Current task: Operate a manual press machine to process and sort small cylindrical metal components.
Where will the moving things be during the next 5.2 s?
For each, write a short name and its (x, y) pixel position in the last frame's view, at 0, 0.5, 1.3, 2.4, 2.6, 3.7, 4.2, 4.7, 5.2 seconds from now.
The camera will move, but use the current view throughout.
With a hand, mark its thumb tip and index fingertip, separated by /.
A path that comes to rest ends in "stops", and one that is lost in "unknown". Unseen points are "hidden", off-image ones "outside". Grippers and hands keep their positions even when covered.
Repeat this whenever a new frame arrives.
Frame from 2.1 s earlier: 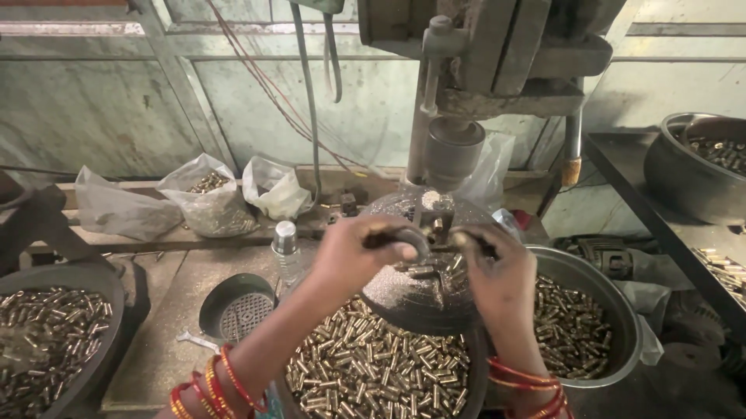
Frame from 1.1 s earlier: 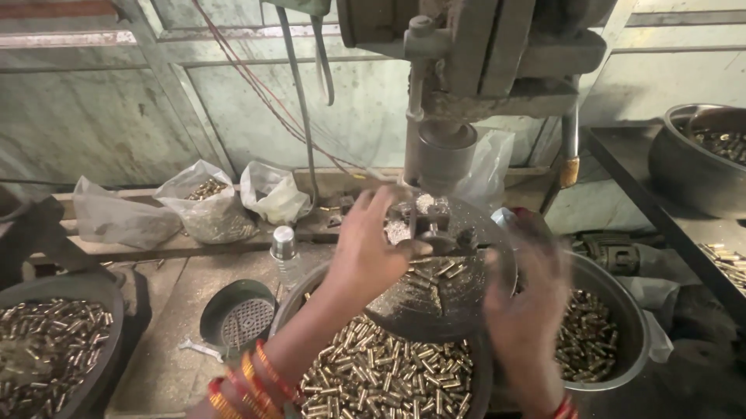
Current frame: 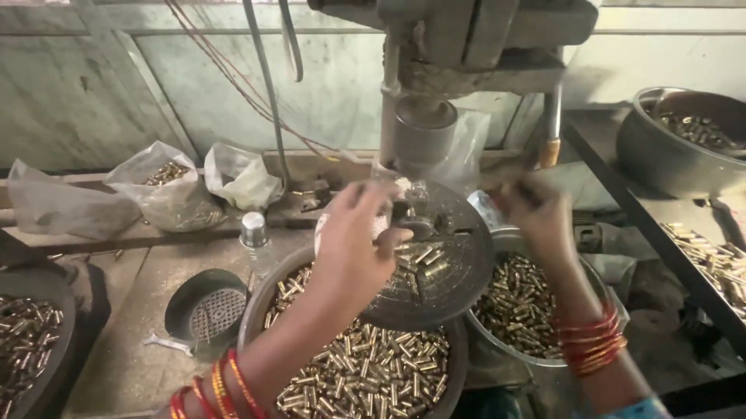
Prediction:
dark metal holder with round flange: (410, 227) (408, 233) (395, 251) (406, 231) (408, 231) (408, 236) (373, 252) (394, 253) (408, 226)
left hand: (397, 234)/(397, 192) (409, 242)/(419, 219) (400, 266)/(419, 238) (403, 236)/(377, 161) (400, 235)/(385, 168) (409, 241)/(417, 221) (383, 266)/(393, 240) (402, 258)/(415, 237) (406, 234)/(409, 211)
right hand: (505, 196)/(499, 185) (473, 267)/(469, 264) (473, 250)/(467, 240) (494, 188)/(546, 147) (519, 99)/(536, 72) (471, 280)/(462, 273) (507, 262)/(509, 249) (435, 250)/(435, 236) (451, 242)/(442, 227)

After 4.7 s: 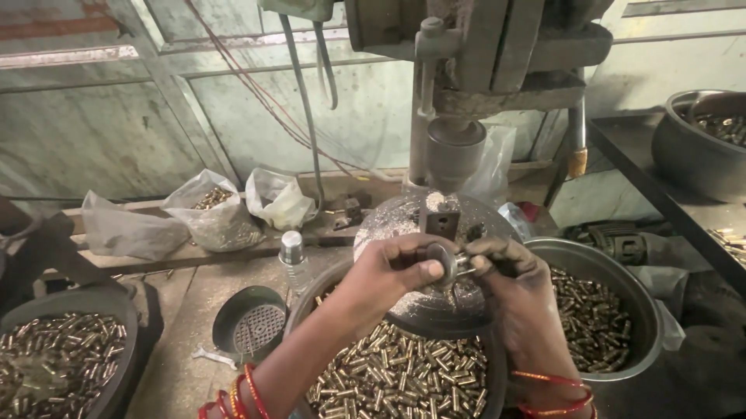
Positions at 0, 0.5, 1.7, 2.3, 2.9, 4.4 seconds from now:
dark metal holder with round flange: (434, 263) (445, 237) (438, 245) (448, 238) (432, 248) (426, 245)
small brass cylinder: hidden hidden hidden hidden (521, 250) (439, 225)
left hand: (441, 268)/(453, 248) (444, 245)/(446, 223) (430, 243)/(416, 193) (443, 245)/(456, 226) (439, 257)/(452, 235) (434, 255)/(439, 233)
right hand: (472, 260)/(472, 247) (487, 252)/(478, 238) (544, 137)/(543, 121) (520, 293)/(513, 284) (537, 251)/(530, 237) (494, 248)/(485, 231)

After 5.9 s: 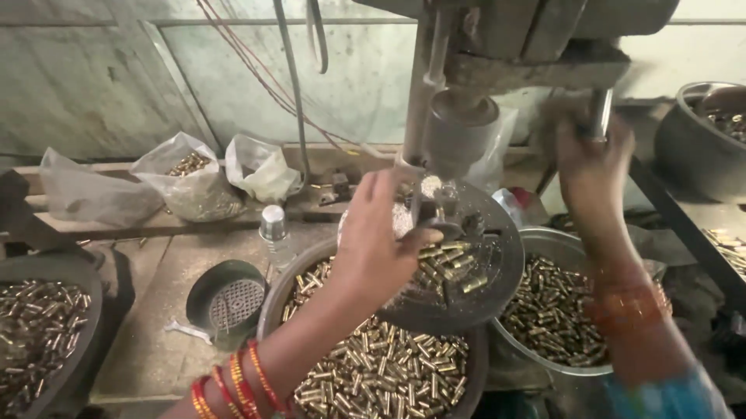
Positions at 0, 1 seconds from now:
dark metal holder with round flange: (436, 230) (395, 231)
left hand: (423, 229)/(409, 177) (405, 245)/(422, 222)
right hand: (548, 126)/(550, 119) (538, 238)/(544, 224)

